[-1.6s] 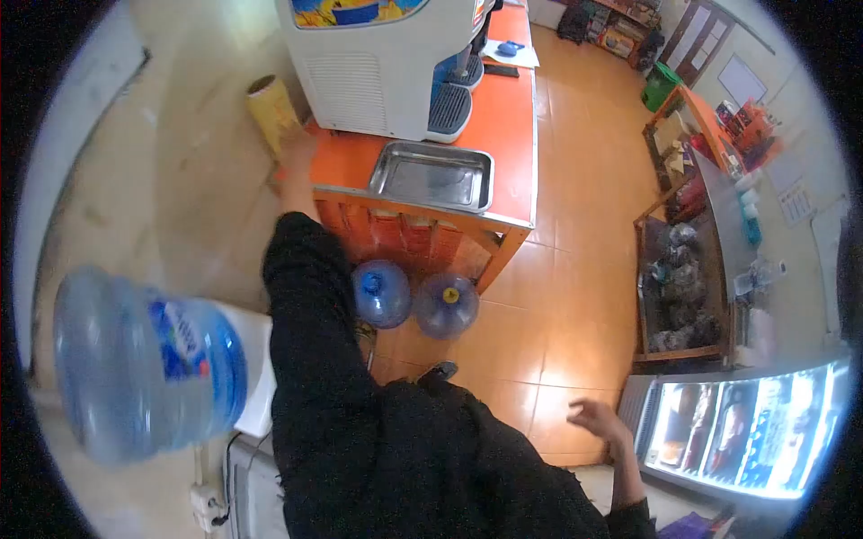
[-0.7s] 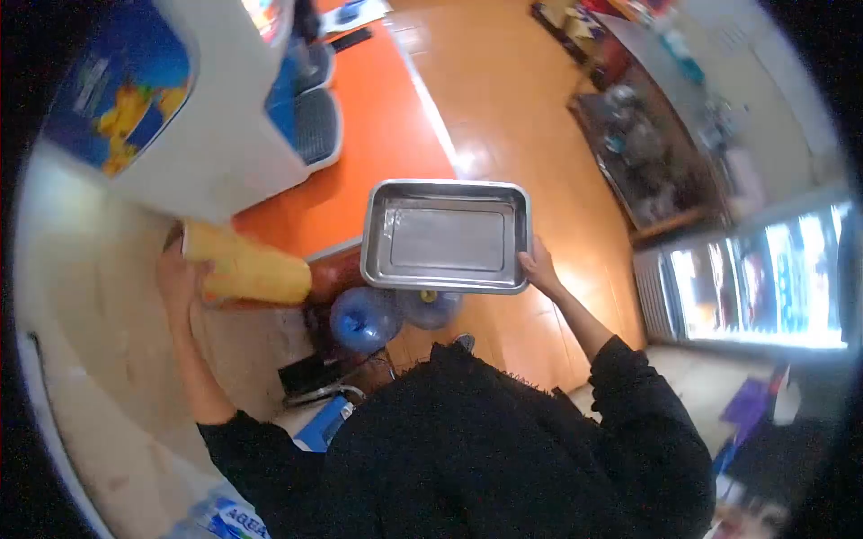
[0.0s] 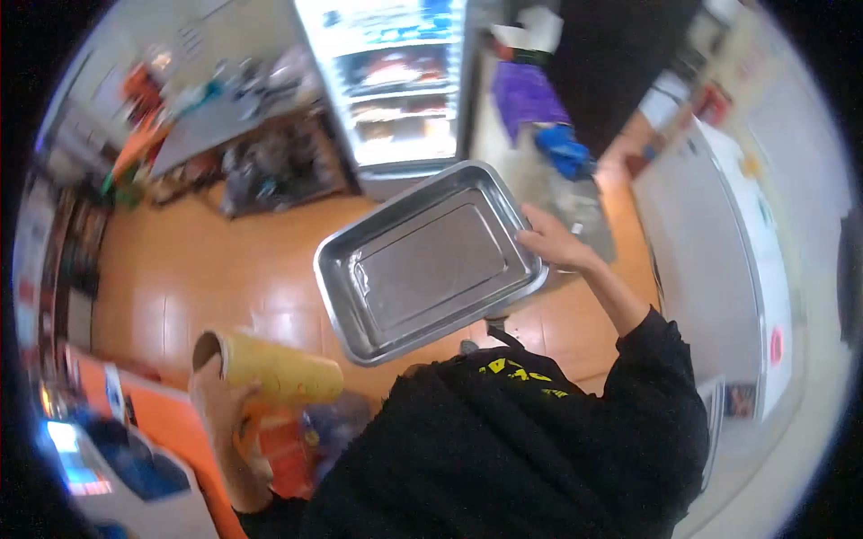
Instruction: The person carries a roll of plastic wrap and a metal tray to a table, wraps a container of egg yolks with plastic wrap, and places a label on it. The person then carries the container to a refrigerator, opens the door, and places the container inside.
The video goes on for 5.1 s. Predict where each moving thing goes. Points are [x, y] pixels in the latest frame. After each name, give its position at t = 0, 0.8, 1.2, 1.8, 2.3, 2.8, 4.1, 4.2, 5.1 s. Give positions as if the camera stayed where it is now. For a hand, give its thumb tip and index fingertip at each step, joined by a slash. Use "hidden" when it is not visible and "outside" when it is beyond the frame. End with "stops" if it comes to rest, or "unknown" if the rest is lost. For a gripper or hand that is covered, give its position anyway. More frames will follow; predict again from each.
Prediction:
yellow roll of plastic wrap: [270, 369] [674, 136] [702, 153] [668, 126] [657, 91] [663, 100] [742, 168] stops
rectangular metal tray: [429, 263] [706, 271] [694, 253] [669, 169] [602, 36] [625, 59] [768, 240] stops
left hand: [253, 381]/[237, 362] [732, 133]/[706, 96] [732, 149]/[725, 136] [681, 125]/[680, 120] [669, 91]/[667, 86] [674, 98]/[671, 93] [744, 142]/[743, 142] [740, 148]/[740, 148] [744, 160]/[743, 161]
right hand: [524, 235]/[517, 218] [749, 303]/[748, 294] [724, 277]/[727, 270] [693, 179]/[694, 178] [625, 55]/[624, 56] [646, 69]/[643, 71] [776, 235]/[780, 243] [769, 208]/[769, 214] [763, 165]/[764, 169]

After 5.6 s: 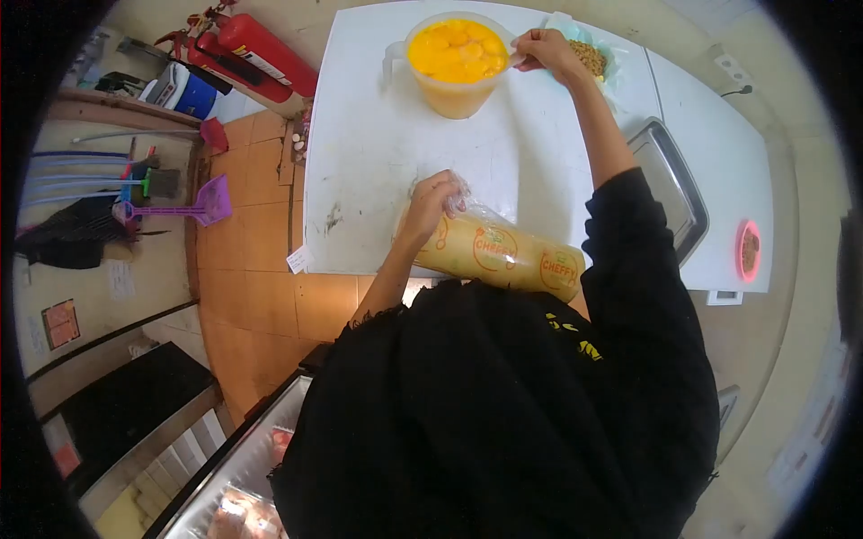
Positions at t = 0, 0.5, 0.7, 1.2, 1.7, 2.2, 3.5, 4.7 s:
yellow roll of plastic wrap: [494, 252] [491, 250] [487, 251] [486, 252] [491, 242] [556, 248] [526, 219] [506, 246]
clear plastic jug of egg yolks: [457, 65] [482, 89] [483, 96] [476, 101] [476, 101] [476, 101] [485, 117] [489, 120]
left hand: [456, 187]/[463, 194] [459, 195]/[460, 194] [459, 198]/[465, 190] [462, 213]/[463, 200] [449, 223]/[410, 206] [569, 200]/[539, 158] [531, 242]/[531, 236] [505, 212]/[493, 215]
right hand: [515, 43]/[515, 47] [514, 128]/[519, 129] [478, 148]/[487, 149] [448, 205]/[431, 179] [474, 215]/[459, 202] [570, 218]/[560, 206] [525, 84]/[526, 99] [641, 185]/[623, 177]

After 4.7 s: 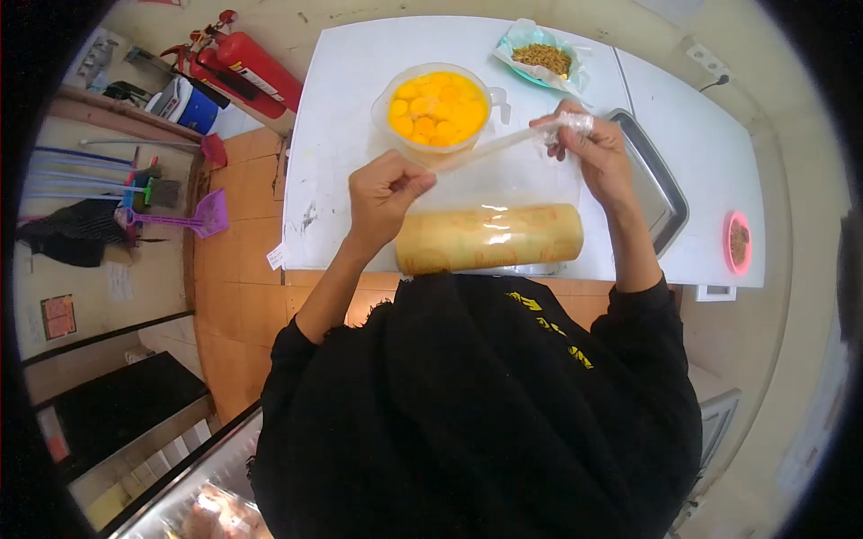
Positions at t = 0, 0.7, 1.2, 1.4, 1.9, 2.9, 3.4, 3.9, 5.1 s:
yellow roll of plastic wrap: [488, 237] [488, 237] [488, 237] [488, 237] [488, 237] [488, 237] [488, 237] [488, 237] [418, 134]
clear plastic jug of egg yolks: [438, 112] [438, 112] [438, 112] [438, 112] [439, 121] [441, 119] [434, 107] [434, 100] [438, 35]
left hand: [432, 179]/[422, 184] [357, 6]/[347, 8] [404, 117]/[405, 106] [360, 110]/[364, 102] [349, 115]/[377, 103] [487, 76]/[481, 99] [361, 102]/[394, 93] [349, 93]/[367, 84] [373, 172]/[352, 163]
right hand: [556, 133]/[538, 130] outside [465, 105]/[458, 103] [486, 99]/[484, 97] [509, 85]/[493, 109] [493, 87]/[490, 102] [484, 89]/[482, 105] [496, 75]/[491, 88] [518, 14]/[511, 26]

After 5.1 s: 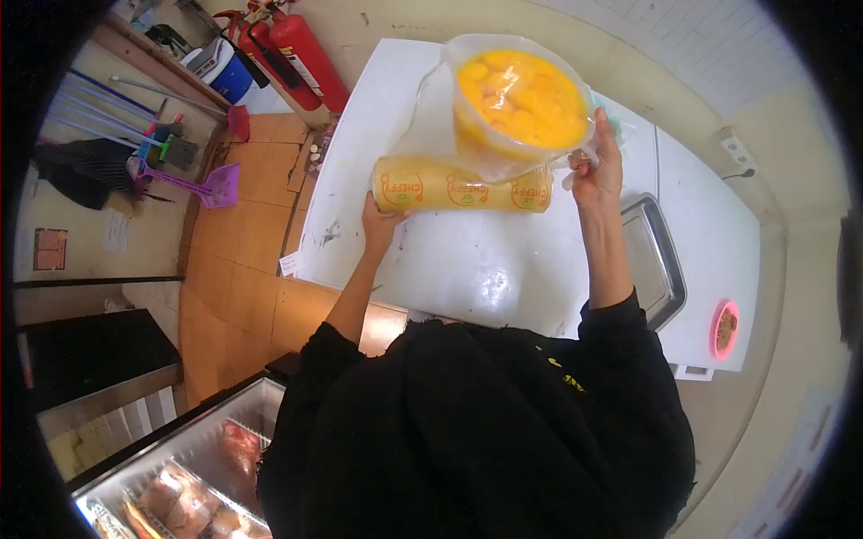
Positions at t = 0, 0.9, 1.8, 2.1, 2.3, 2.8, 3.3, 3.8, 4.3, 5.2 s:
yellow roll of plastic wrap: [462, 185] [460, 260] [440, 264] [459, 271] [459, 271] [459, 271] [459, 271] [459, 271] [459, 271] [466, 265]
clear plastic jug of egg yolks: [519, 105] [502, 108] [534, 160] stops
left hand: [408, 209]/[389, 194] [382, 215]/[384, 231] [384, 198]/[365, 214] [425, 198]/[418, 167] [474, 156]/[482, 166] [506, 98]/[511, 106] [518, 70]/[518, 79] [508, 40]/[506, 31] [378, 212]/[392, 202] [279, 170]/[303, 171]
right hand: [602, 111]/[589, 116] [570, 104]/[562, 108] [599, 184]/[586, 190] [543, 230]/[523, 229] [552, 216]/[529, 217] [595, 180]/[582, 172] [585, 147]/[582, 157] [578, 150]/[581, 161] [518, 250]/[522, 230] [420, 182]/[437, 169]

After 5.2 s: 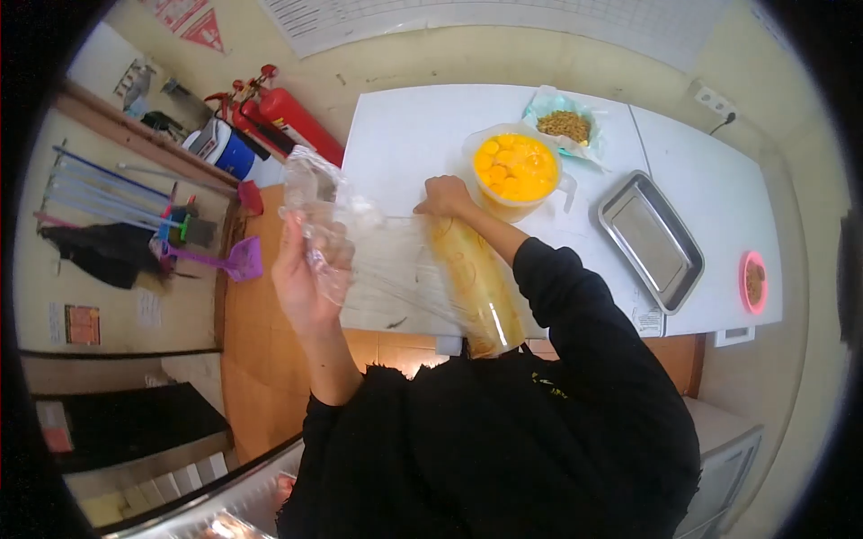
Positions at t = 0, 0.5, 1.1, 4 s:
yellow roll of plastic wrap: [475, 280] [438, 302] [498, 243] [498, 243]
left hand: [283, 217]/[301, 214] [313, 158]/[327, 169] [543, 147]/[540, 176] outside
right hand: [417, 215]/[431, 201] [468, 229]/[489, 233] [595, 186]/[623, 141] outside

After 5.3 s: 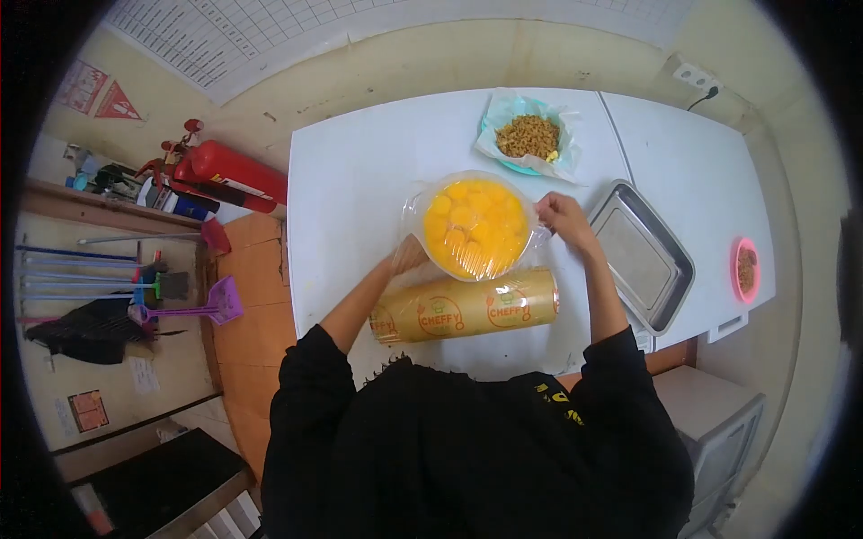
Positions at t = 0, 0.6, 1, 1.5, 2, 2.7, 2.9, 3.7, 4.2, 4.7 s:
yellow roll of plastic wrap: [464, 306] [464, 306] [464, 306] [464, 306] [464, 306] [464, 306] [464, 306] [446, 257] [445, 204] [445, 204]
clear plastic jug of egg yolks: [475, 226] [475, 225] [475, 228] [477, 228] [475, 228] [475, 227] [475, 226] [448, 201] [455, 255] [465, 272]
left hand: [438, 232]/[442, 220] [407, 200]/[414, 202] [426, 213]/[444, 211] [439, 279]/[440, 266] [447, 291]/[448, 282] [389, 265]/[399, 255] [392, 306]/[365, 291] [421, 265]/[467, 256] [405, 234]/[438, 220] [375, 251]/[381, 247]
right hand: [536, 203]/[536, 210] [528, 211]/[529, 223] [526, 219]/[523, 242] [536, 212]/[539, 242] [532, 209]/[539, 240] [532, 209]/[540, 241] [533, 212]/[536, 240] [553, 175]/[531, 202] [529, 235]/[515, 256] [517, 241]/[510, 255]

